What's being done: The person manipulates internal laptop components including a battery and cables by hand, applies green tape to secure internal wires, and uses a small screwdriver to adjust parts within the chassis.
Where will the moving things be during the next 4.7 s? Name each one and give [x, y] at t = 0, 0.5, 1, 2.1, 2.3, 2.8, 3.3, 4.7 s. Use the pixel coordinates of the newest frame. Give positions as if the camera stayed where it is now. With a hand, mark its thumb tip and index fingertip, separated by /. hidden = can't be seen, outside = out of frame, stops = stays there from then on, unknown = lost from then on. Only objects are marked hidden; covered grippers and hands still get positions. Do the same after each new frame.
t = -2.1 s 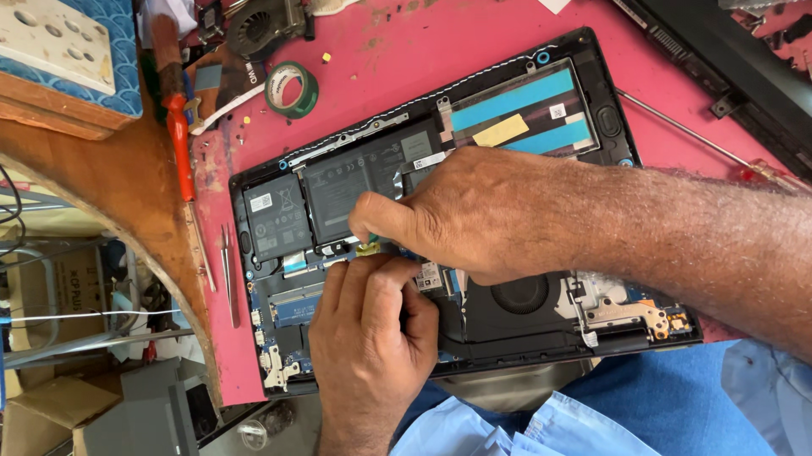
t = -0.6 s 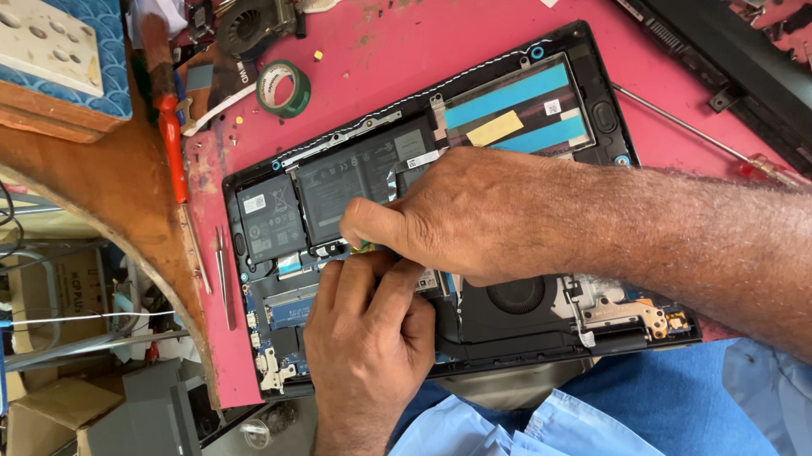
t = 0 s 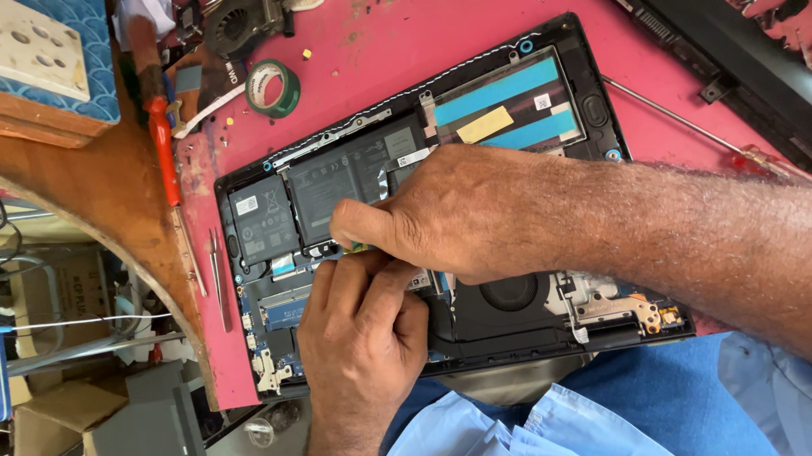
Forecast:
left hand: [400, 290]/[408, 255] [396, 288]/[402, 252] [398, 290]/[410, 253] [396, 288]/[408, 252] [396, 287]/[406, 258] [398, 288]/[399, 260] [395, 289]/[403, 260] [392, 284]/[385, 275]
right hand: [412, 251]/[362, 223] [409, 255]/[358, 226] [403, 259]/[362, 223] [400, 263]/[363, 225] [402, 256]/[368, 222] [406, 262]/[367, 227] [401, 255]/[367, 222] [413, 258]/[345, 227]

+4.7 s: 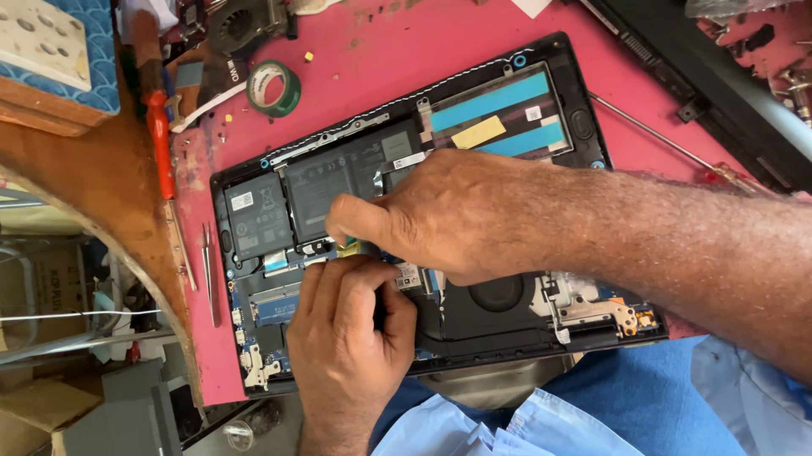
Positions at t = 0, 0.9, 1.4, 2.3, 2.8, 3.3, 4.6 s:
left hand: [389, 280]/[383, 270] [388, 290]/[391, 257] [373, 289]/[368, 269] [380, 289]/[369, 267] [379, 292]/[370, 270] [378, 291]/[368, 269] [377, 300]/[356, 281]
right hand: [410, 255]/[345, 221] [415, 215]/[332, 175] [423, 218]/[335, 189] [443, 224]/[354, 208] [443, 229]/[341, 218] [443, 235]/[340, 218] [408, 231]/[337, 206]

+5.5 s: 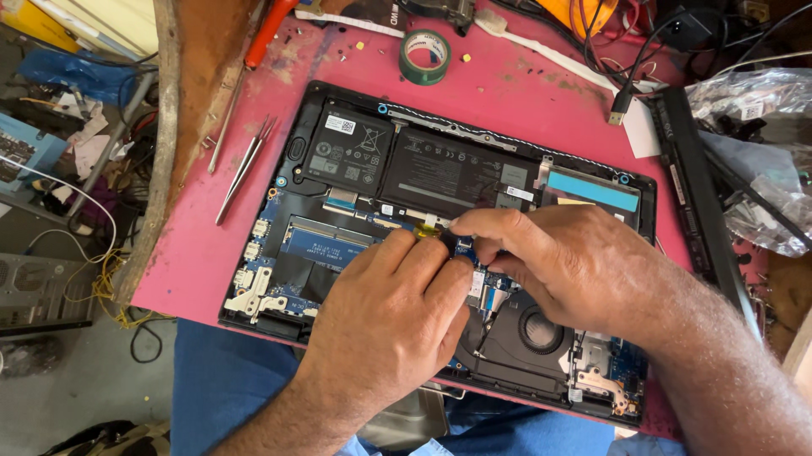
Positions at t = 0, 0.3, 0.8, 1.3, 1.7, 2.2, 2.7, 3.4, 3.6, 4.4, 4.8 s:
left hand: [466, 302]/[457, 279] [465, 301]/[455, 282] [467, 305]/[455, 283] [462, 306]/[451, 284] [450, 314]/[446, 299] [453, 312]/[453, 295] [461, 316]/[462, 296] [465, 314]/[470, 293] stops
right hand: [500, 268]/[469, 214] [500, 268]/[467, 217] [501, 255]/[478, 203] [505, 247]/[480, 205] [521, 271]/[475, 210] [531, 268]/[481, 198] [518, 253]/[475, 198] [506, 262]/[471, 205] stops

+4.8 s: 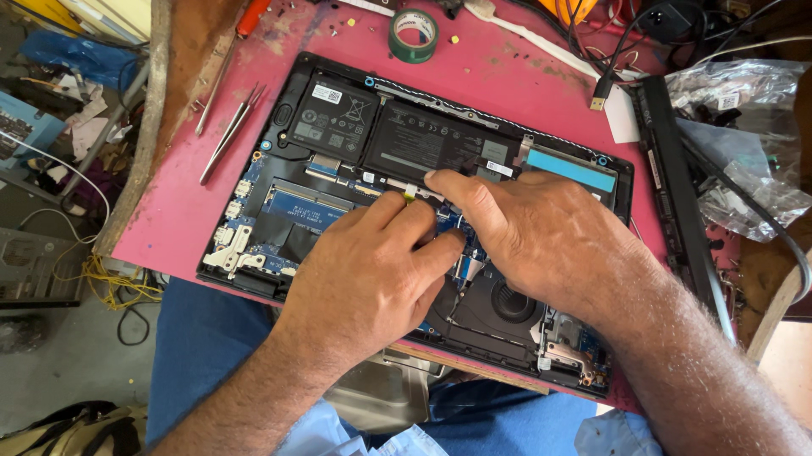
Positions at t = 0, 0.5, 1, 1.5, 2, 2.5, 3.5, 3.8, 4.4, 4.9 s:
small piece of green tape: hidden hidden hidden hidden hidden [498, 175] [507, 166] [503, 176] [494, 200] [496, 205]
black ribbon cable with white label: [481, 165] [479, 165] [480, 165] [491, 161] [499, 170] [502, 176] [499, 181] [501, 180] hidden hidden
left hand: [441, 272]/[448, 250] [443, 274]/[455, 252] [440, 277]/[455, 251] [443, 280]/[450, 256] [445, 284]/[471, 250] [441, 283]/[472, 247] [448, 285]/[474, 248] [443, 274]/[473, 243] [487, 235]/[480, 214] [492, 200]/[488, 189]
right hand: [478, 225]/[448, 170] [476, 226]/[445, 170] [476, 228]/[442, 168] [482, 229]/[450, 144] [513, 190]/[499, 152] [517, 189]/[504, 170] [506, 211]/[501, 199] [513, 194]/[510, 188] [512, 202]/[501, 198] [503, 205]/[491, 206]

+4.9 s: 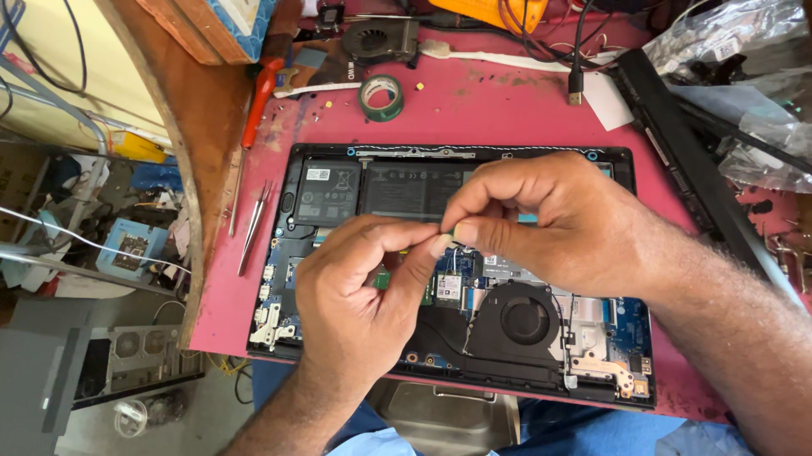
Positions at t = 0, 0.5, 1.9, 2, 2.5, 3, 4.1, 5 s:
small piece of green tape: [452, 237] [448, 228] [442, 230] [460, 212] [516, 138] [526, 132] [521, 138] [527, 156]
left hand: [441, 237]/[432, 229] [436, 242]/[427, 218] [432, 244]/[431, 240] [413, 233]/[409, 223] [436, 262]/[473, 260] [417, 252]/[483, 249] [470, 243]/[482, 241] [472, 255]/[485, 248]
right hand: [463, 234]/[455, 236] [467, 228]/[453, 228] [460, 224]/[468, 131] [483, 204]/[501, 118] [540, 132]/[566, 59] [549, 124]/[571, 60] [529, 137]/[532, 103] [525, 174]/[516, 114]

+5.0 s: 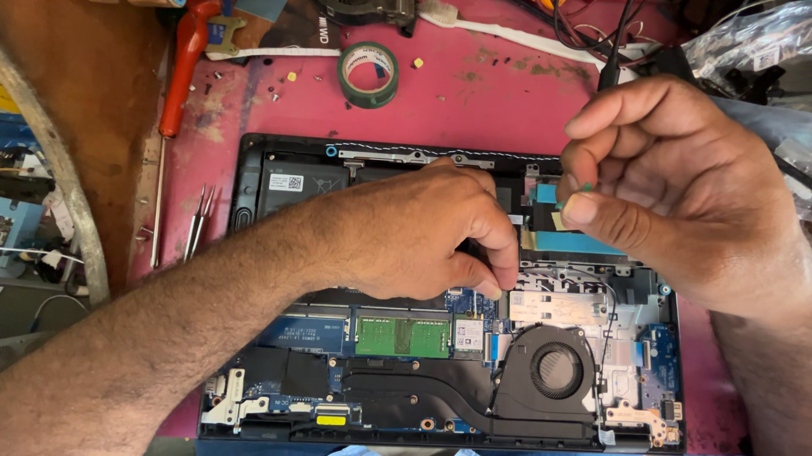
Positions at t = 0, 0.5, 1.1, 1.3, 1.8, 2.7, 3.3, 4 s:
small piece of green tape: [586, 190] [581, 195] [556, 268] [553, 315] [511, 331] [508, 322] stops
left hand: [495, 304]/[508, 292] [493, 301]/[505, 288] [492, 302]/[501, 290] [485, 298]/[498, 288] [477, 306]/[493, 297] [479, 302]/[490, 293] [478, 310]/[489, 297] [480, 312]/[489, 298]
right hand: [578, 212]/[578, 132] [580, 214]/[582, 126] [570, 289]/[562, 188] [577, 333]/[561, 227] [540, 342]/[573, 270] [530, 325]/[584, 269] stops

